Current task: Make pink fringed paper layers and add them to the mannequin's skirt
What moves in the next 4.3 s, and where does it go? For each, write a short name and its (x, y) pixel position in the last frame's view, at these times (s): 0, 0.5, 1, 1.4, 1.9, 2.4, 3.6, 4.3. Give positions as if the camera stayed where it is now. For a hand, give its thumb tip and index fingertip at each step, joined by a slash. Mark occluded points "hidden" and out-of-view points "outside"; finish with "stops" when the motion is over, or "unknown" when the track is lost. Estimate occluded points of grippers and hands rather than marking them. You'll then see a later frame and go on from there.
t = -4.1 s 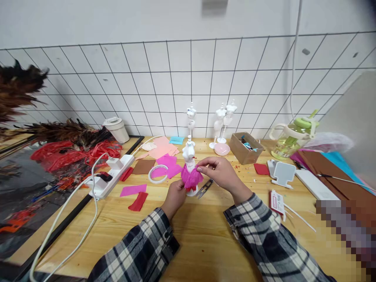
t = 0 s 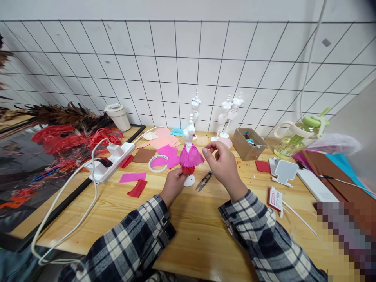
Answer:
white mannequin with pink and red skirt: (189, 152) (193, 155) (192, 156) (193, 157) (189, 151) (191, 153) (199, 155) (179, 185)
left hand: (189, 173)/(192, 175) (190, 173)/(193, 176) (193, 174)/(194, 177) (195, 176)/(196, 180) (192, 172)/(192, 178) (193, 174)/(193, 177) (186, 172)/(188, 176) (163, 181)/(164, 179)
right hand: (205, 150)/(206, 150) (199, 152)/(199, 155) (200, 154)/(199, 157) (198, 163)/(201, 155) (201, 160)/(196, 155) (202, 158)/(198, 156) (211, 145)/(217, 140) (192, 196)/(189, 182)

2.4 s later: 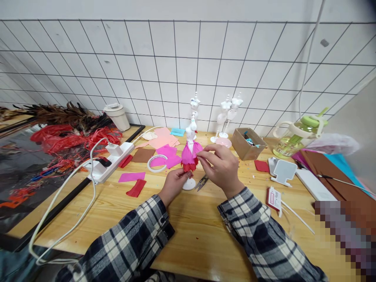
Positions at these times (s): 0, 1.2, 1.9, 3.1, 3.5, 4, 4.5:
white mannequin with pink and red skirt: (190, 153) (198, 155) (178, 184) (178, 186) (178, 187) (177, 185) (180, 172)
left hand: (191, 174)/(192, 177) (185, 172)/(187, 176) (161, 181)/(163, 179) (176, 179)/(175, 180) (177, 177)/(174, 180) (158, 172)/(160, 168) unknown
right hand: (201, 157)/(197, 156) (210, 145)/(216, 139) (191, 196)/(188, 181) (185, 191)/(184, 186) (185, 191)/(184, 186) (185, 191)/(185, 184) (195, 181)/(195, 172)

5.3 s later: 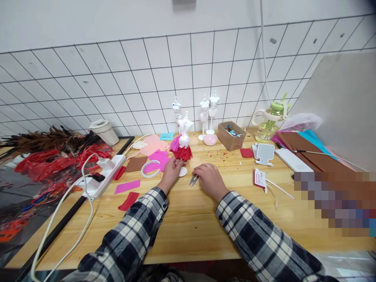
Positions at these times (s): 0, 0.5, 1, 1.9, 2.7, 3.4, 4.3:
pink crepe paper sheet: (161, 161) (161, 161) (164, 164) (176, 186) (182, 184) stops
left hand: (184, 161)/(183, 159) (187, 158)/(186, 156) (170, 165)/(171, 161) (178, 175)/(178, 184) (186, 190)/(189, 189) (185, 194)/(186, 187) (180, 185)/(181, 185)
right hand: (199, 175)/(192, 174) (197, 176)/(194, 176) (200, 174)/(195, 170) (182, 179)/(181, 172) (191, 180)/(188, 177) (188, 189)/(187, 185) (189, 184)/(193, 188)

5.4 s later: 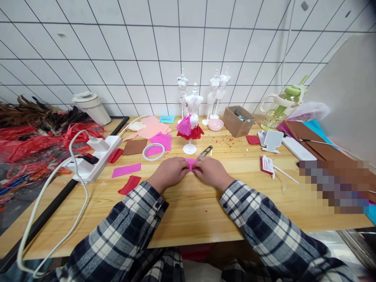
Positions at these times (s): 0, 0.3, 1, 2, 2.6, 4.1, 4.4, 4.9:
left hand: (188, 170)/(187, 171) (186, 168)/(186, 169) (186, 169)/(183, 167) (191, 170)/(192, 169) (191, 171)/(192, 169) (186, 165)/(187, 166) (187, 163)/(189, 164) (194, 168)/(192, 156)
right hand: (194, 170)/(195, 171) (196, 169)/(198, 173) (197, 169)/(198, 173) (196, 167)/(197, 165) (197, 169)/(196, 169) (195, 168)/(195, 167) (196, 167)/(195, 157) (198, 163)/(195, 156)

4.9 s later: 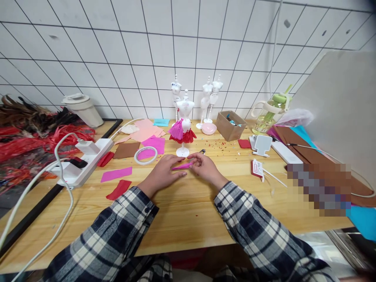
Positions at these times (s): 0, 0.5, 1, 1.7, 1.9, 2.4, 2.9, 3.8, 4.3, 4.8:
pink crepe paper sheet: (184, 166) (181, 168) (183, 159) (171, 158) (169, 158) (169, 158) (171, 158) (190, 182) (180, 168) (175, 173)
black thread snips: (202, 152) (202, 152) (202, 152) (202, 152) (190, 160) (189, 159) (202, 161) (198, 160) (183, 160) (181, 170)
left hand: (185, 172)/(184, 160) (185, 169)/(186, 170) (180, 159)/(178, 161) (179, 159)/(177, 161) (177, 158)/(175, 161) (177, 158)/(176, 159) (180, 159)/(178, 160) (199, 191)/(201, 185) (188, 168)/(190, 168) (179, 177)/(184, 178)
right hand: (190, 167)/(188, 160) (186, 167)/(186, 168) (192, 161)/(191, 161) (194, 161)/(188, 157) (194, 163)/(190, 160) (191, 162)/(191, 160) (205, 147)/(201, 151) (207, 145)/(195, 152) (193, 159)/(192, 156) (182, 172)/(182, 172)

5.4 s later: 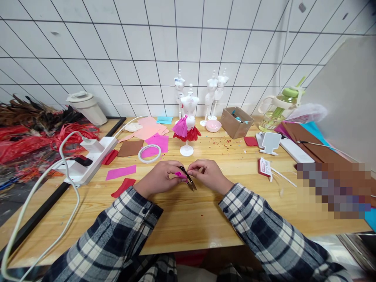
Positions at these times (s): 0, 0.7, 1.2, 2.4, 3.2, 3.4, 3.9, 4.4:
pink crepe paper sheet: (181, 175) (182, 175) (181, 175) (182, 177) (182, 176) (183, 176) (182, 173) (188, 171)
black thread snips: (188, 179) (188, 183) (187, 184) (188, 185) (188, 185) (188, 185) (189, 182) (199, 179)
small white tape strip: hidden (213, 169) (213, 169) (214, 169) hidden hidden hidden (241, 148)
left hand: (186, 178)/(191, 181) (189, 181)/(189, 184) (189, 182)/(189, 184) (189, 183)/(190, 185) (189, 182)/(190, 185) (189, 183)/(190, 185) (190, 179)/(191, 181) (196, 176)/(196, 177)
right hand: (187, 172)/(187, 173) (221, 157)/(219, 159) (225, 161)/(224, 160) (220, 165)/(221, 164) (237, 149)/(242, 133) (241, 147)/(238, 142) (237, 147)/(233, 136) (192, 161)/(188, 168)

